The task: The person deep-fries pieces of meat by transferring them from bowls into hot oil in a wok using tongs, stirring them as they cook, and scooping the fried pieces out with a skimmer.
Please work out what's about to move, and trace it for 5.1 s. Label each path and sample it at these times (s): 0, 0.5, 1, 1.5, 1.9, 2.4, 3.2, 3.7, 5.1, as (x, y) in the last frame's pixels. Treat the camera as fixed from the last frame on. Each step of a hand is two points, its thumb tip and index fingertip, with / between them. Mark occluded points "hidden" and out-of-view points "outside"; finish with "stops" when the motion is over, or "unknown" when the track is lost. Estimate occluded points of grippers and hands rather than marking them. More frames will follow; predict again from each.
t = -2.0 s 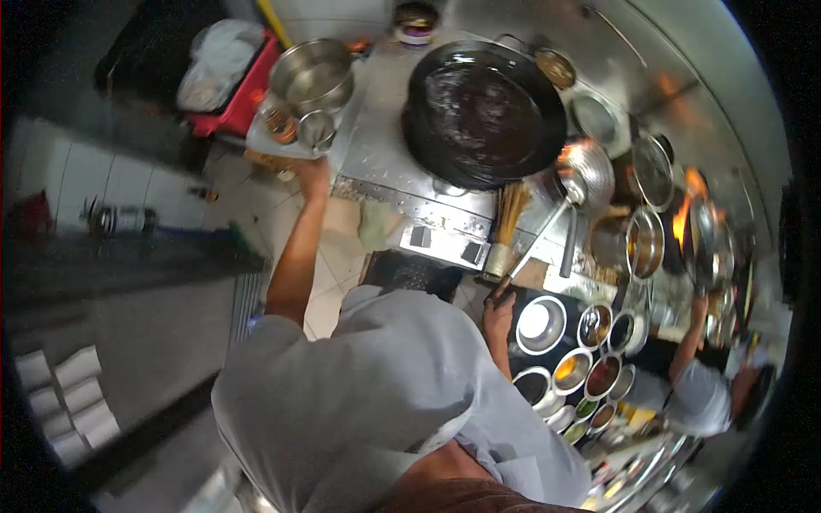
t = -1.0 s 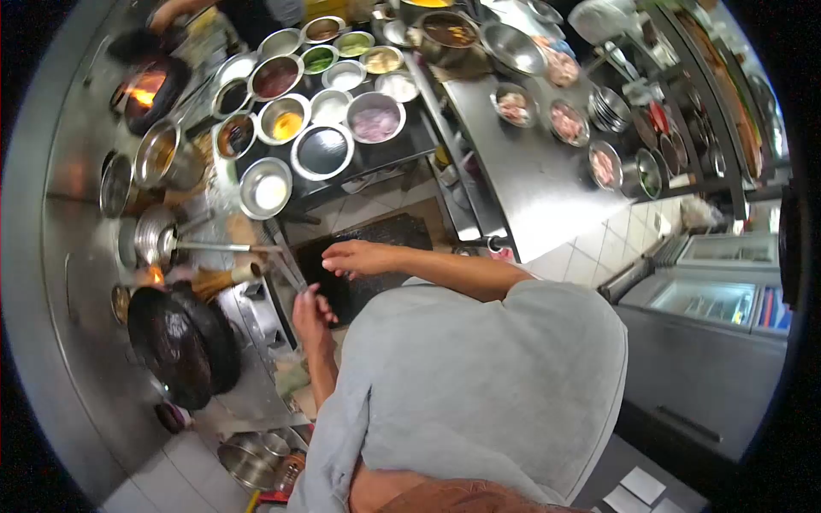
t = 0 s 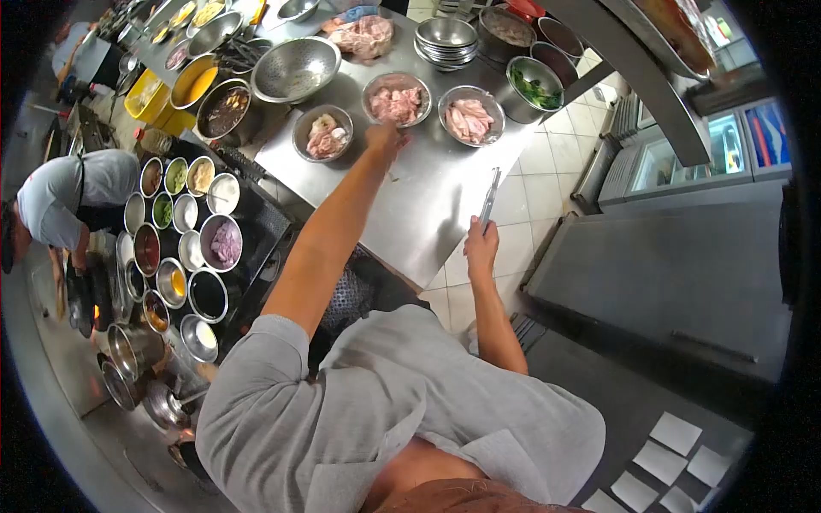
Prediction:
metal tongs: (490, 200) (508, 136) (533, 176) (267, 266) (216, 432) (255, 485) (249, 488) (252, 491) (272, 310)
steel bowl for chicken wings: (471, 117) (470, 122) (484, 163) (258, 315) (249, 451) (266, 490) (267, 493) (273, 497) (246, 359)
steel bowl of chopped meat: (396, 100) (386, 193) (382, 205) stops
left hand: (393, 120)/(394, 122) (369, 219)/(372, 220) (347, 239)/(348, 244) (260, 347)/(265, 349) (271, 460)/(275, 461) (285, 491)/(286, 490) (284, 492)/(282, 489) (290, 496)/(289, 492) (242, 380)/(245, 386)
right hand: (475, 217)/(473, 228) (482, 143)/(488, 151) (500, 193)/(504, 198) (288, 306)/(292, 303) (226, 434)/(222, 422) (246, 479)/(242, 478) (238, 482)/(237, 479) (243, 486)/(242, 484) (283, 338)/(298, 323)

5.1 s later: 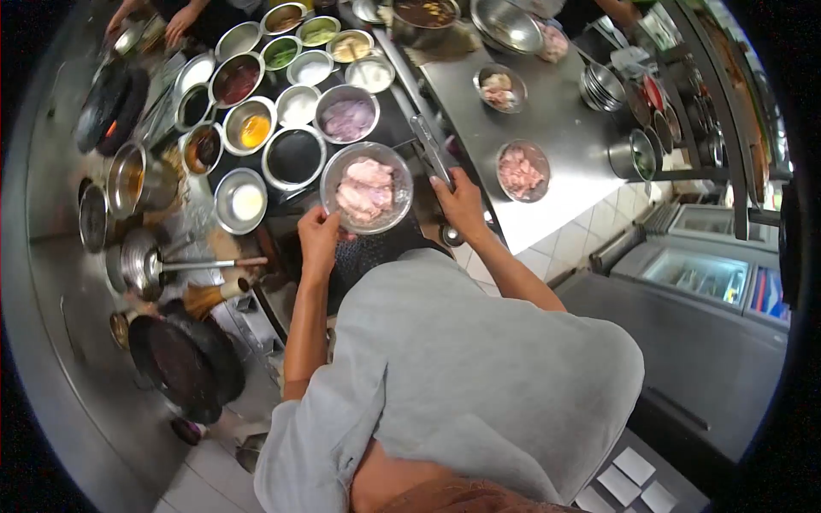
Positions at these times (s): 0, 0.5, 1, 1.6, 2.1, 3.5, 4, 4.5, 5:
metal tongs: (432, 151) (406, 158) (232, 288) (179, 379) (190, 408) (170, 379) (238, 409) (186, 388) (172, 391)
steel bowl for chicken wings: (367, 187) (367, 161) (233, 308) (246, 411) (253, 425) stops
left hand: (337, 212)/(338, 220) (343, 190)/(347, 196) (247, 336)/(254, 342) (269, 422)/(272, 418) (274, 431)/(275, 428) stops
right hand: (433, 181)/(445, 177) (425, 173)/(432, 162) (249, 282)/(252, 271) (178, 370)/(172, 361) (187, 400)/(180, 390) (171, 369)/(166, 358) (230, 395)/(225, 394) (183, 378)/(178, 367) (174, 383)/(168, 374)

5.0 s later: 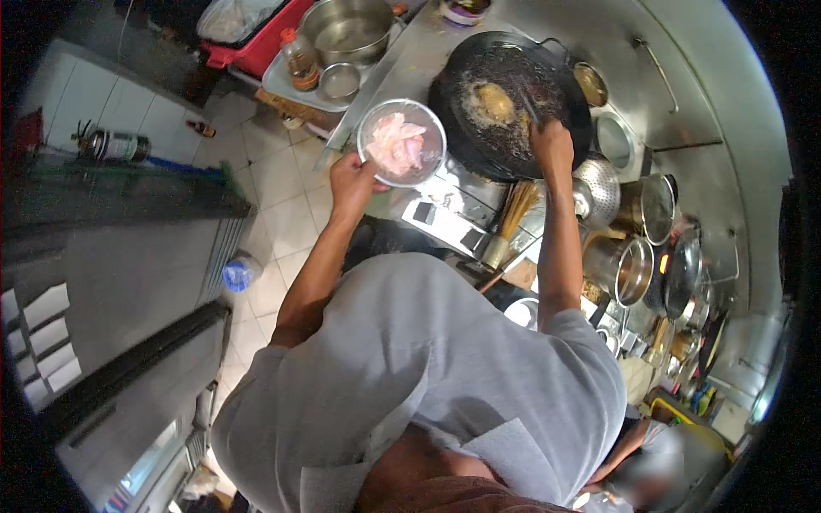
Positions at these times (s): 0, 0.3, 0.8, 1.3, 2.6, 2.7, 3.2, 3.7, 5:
metal tongs: (530, 106) (417, 172) (424, 164) (443, 158) (437, 157) (441, 160) (561, 125) (468, 136) (441, 114)
steel bowl for chicken wings: (402, 142) (403, 139) (404, 143) (407, 140) (411, 135) (411, 134) (406, 137) (400, 138) (383, 135)
left hand: (374, 161)/(378, 163) (376, 158)/(378, 162) (376, 162)/(379, 163) (381, 158)/(384, 158) (380, 156)/(383, 156) (381, 156)/(384, 156) (379, 158)/(381, 158) (373, 160)/(376, 162) (358, 158)/(361, 162)
right hand: (532, 127)/(541, 129) (442, 196)/(448, 191) (445, 187)/(454, 186) (461, 182)/(465, 181) (452, 181)/(461, 183) (459, 187)/(466, 187) (565, 137)/(572, 145) (488, 161)/(500, 161) (465, 136)/(473, 133)

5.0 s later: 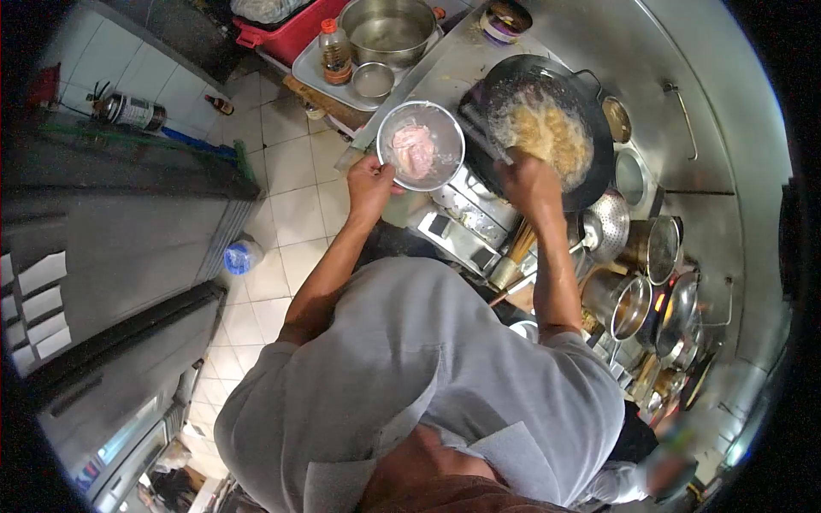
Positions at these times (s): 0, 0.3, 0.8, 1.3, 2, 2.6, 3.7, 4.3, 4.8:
metal tongs: (485, 136) (456, 146) (560, 109) (505, 137) (462, 173) (561, 164) (414, 341) (249, 501) (346, 424)
steel bowl for chicken wings: (421, 146) (447, 150) (435, 146) (426, 144) (453, 144) (441, 146) (366, 292) outside outside
left hand: (392, 165)/(394, 169) (409, 165)/(408, 172) (396, 167)/(401, 168) (394, 164)/(399, 166) (412, 164)/(415, 165) (401, 163)/(405, 164) (411, 218)/(425, 216) (274, 484)/(285, 481) (313, 416)/(319, 416)
right hand: (506, 164)/(513, 161) (491, 174)/(491, 161) (568, 124)/(574, 130) (518, 161)/(530, 159) (475, 200)/(481, 203) (569, 177)/(573, 183) (350, 318)/(373, 340) (226, 477)/(237, 481) (298, 405)/(337, 451)

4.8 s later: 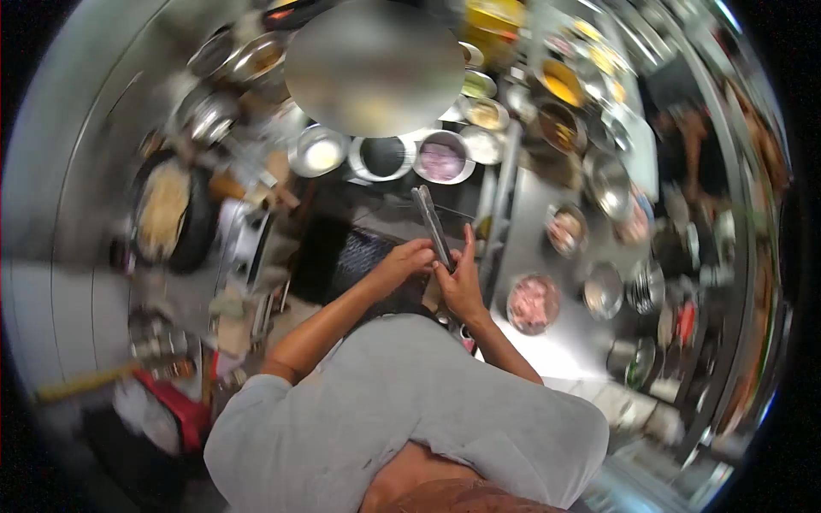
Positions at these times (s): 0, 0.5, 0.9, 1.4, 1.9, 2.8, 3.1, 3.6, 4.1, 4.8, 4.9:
metal tongs: (434, 228) (217, 252) (182, 311) (173, 210) (169, 212) (246, 356) (243, 352) (252, 355) (263, 354) (281, 367) (281, 368)
wire mesh skimmer: (212, 51) (212, 51) (212, 51) (192, 52) (147, 152) (159, 190) (161, 192) (160, 198) (153, 191) (135, 189) (130, 192)
left hand: (428, 250)/(440, 249) (231, 259)/(239, 248) (196, 312)/(198, 311) (179, 229)/(171, 227) (176, 231)/(168, 231) (255, 352)/(263, 357) (253, 347)/(260, 351) (262, 349)/(270, 354) (274, 350)/(282, 354) (290, 360)/(300, 363) (290, 361)/(300, 365)
right hand: (436, 266)/(470, 228) (244, 271)/(240, 234) (273, 55)/(280, 71) (225, 80)/(225, 83) (200, 123)/(196, 120) (201, 151)/(196, 155) (199, 147)/(196, 150) (199, 152)/(198, 154) (191, 146)/(192, 149) (175, 148)/(165, 148) (171, 151)/(161, 151)

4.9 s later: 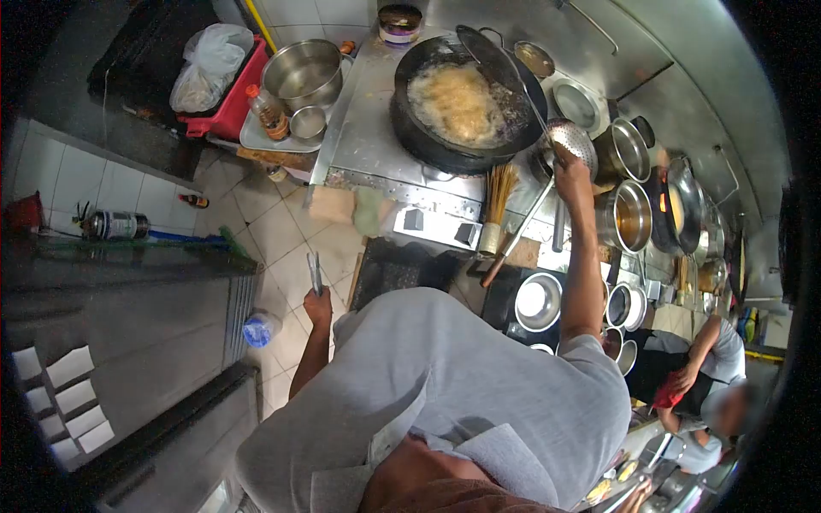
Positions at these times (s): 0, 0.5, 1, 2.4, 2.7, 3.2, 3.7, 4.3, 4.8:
metal tongs: (314, 273) (310, 272) (319, 262) (321, 263) (317, 268) (308, 252) (292, 215) (432, 136) (429, 132)
wire mesh skimmer: (490, 60) (489, 57) (536, 101) (485, 58) (449, 84) (463, 109) (457, 108) (471, 108) (472, 109)
left hand: (325, 285)/(322, 293) (319, 283)/(317, 290) (326, 276)/(324, 283) (329, 278)/(327, 285) (326, 281)/(324, 288) (316, 266)/(314, 274) (313, 225)/(312, 234) (454, 145)/(451, 153) (447, 143)/(446, 151)
right hand: (557, 163)/(557, 143) (542, 167)/(546, 149) (565, 246)/(572, 231) (550, 176)/(548, 154) (528, 184)/(518, 158) (486, 228)/(496, 205) (434, 225)/(449, 210) (467, 209)/(479, 201) (460, 212)/(466, 204)

